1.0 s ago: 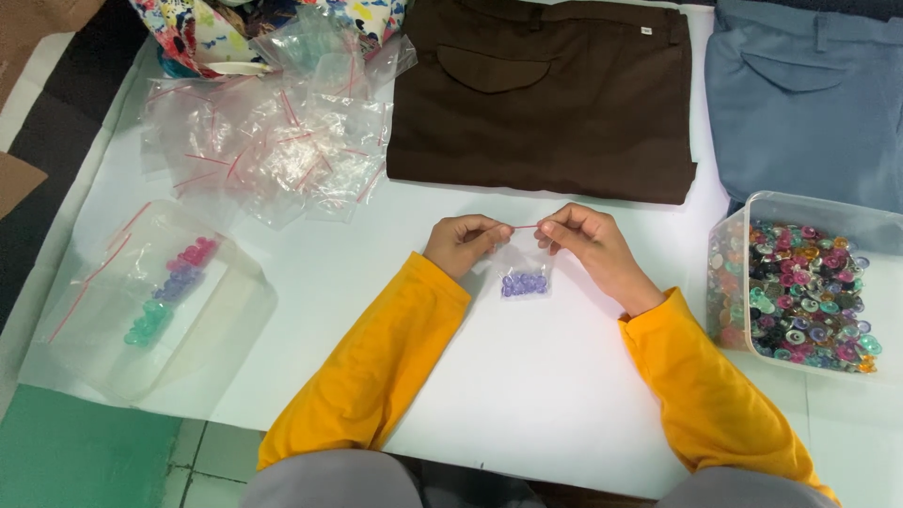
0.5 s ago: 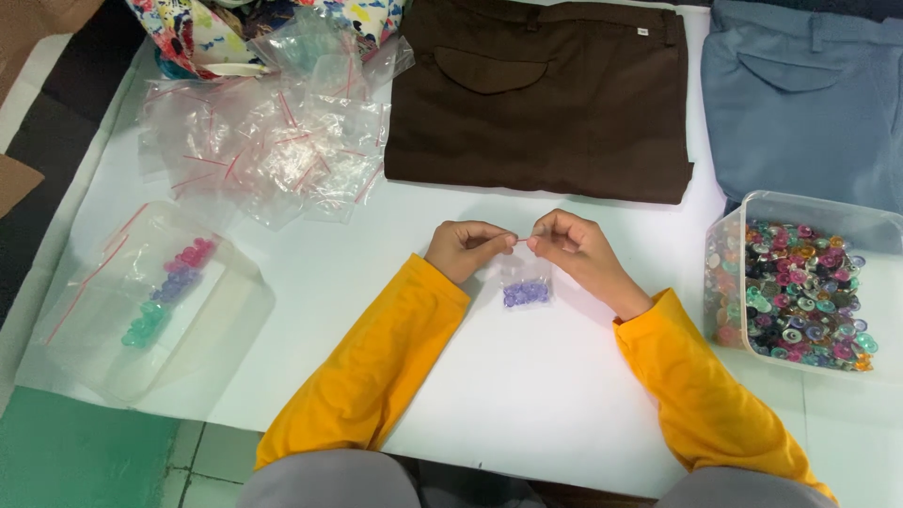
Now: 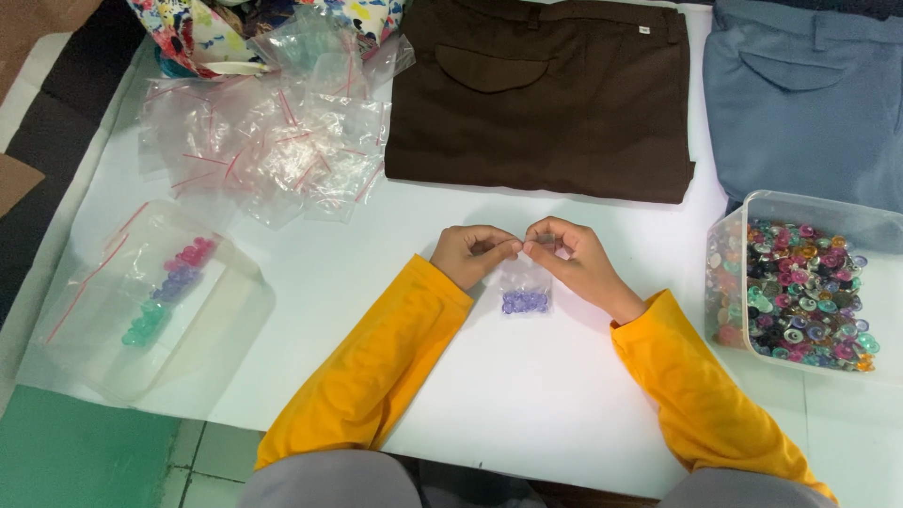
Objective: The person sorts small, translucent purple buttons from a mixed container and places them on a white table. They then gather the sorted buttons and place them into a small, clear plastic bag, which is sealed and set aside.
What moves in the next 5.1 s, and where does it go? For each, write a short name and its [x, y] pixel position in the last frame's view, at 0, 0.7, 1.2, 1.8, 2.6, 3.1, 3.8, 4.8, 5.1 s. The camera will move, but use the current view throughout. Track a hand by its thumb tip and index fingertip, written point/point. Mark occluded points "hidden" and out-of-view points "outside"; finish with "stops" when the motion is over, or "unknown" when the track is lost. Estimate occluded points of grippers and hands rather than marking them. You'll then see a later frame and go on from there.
small clear zip bag of purple buttons: [526, 282] [521, 271] [520, 266] [522, 276] [514, 280] [443, 281] [103, 277] [140, 263] [138, 262]
left hand: [519, 246]/[520, 242] [512, 236]/[508, 234] [504, 226]/[501, 227] [514, 245]/[512, 246] [506, 244]/[502, 248] [444, 277]/[448, 265] [120, 287]/[84, 257] [96, 266]/[82, 260] [102, 270]/[83, 273]
right hand: [524, 248]/[523, 243] [532, 237]/[529, 233] [541, 227]/[543, 236] [527, 244]/[529, 243] [522, 257]/[517, 234] [449, 260]/[444, 252] [119, 243]/[101, 243] [141, 226]/[127, 217] [140, 225]/[125, 217]

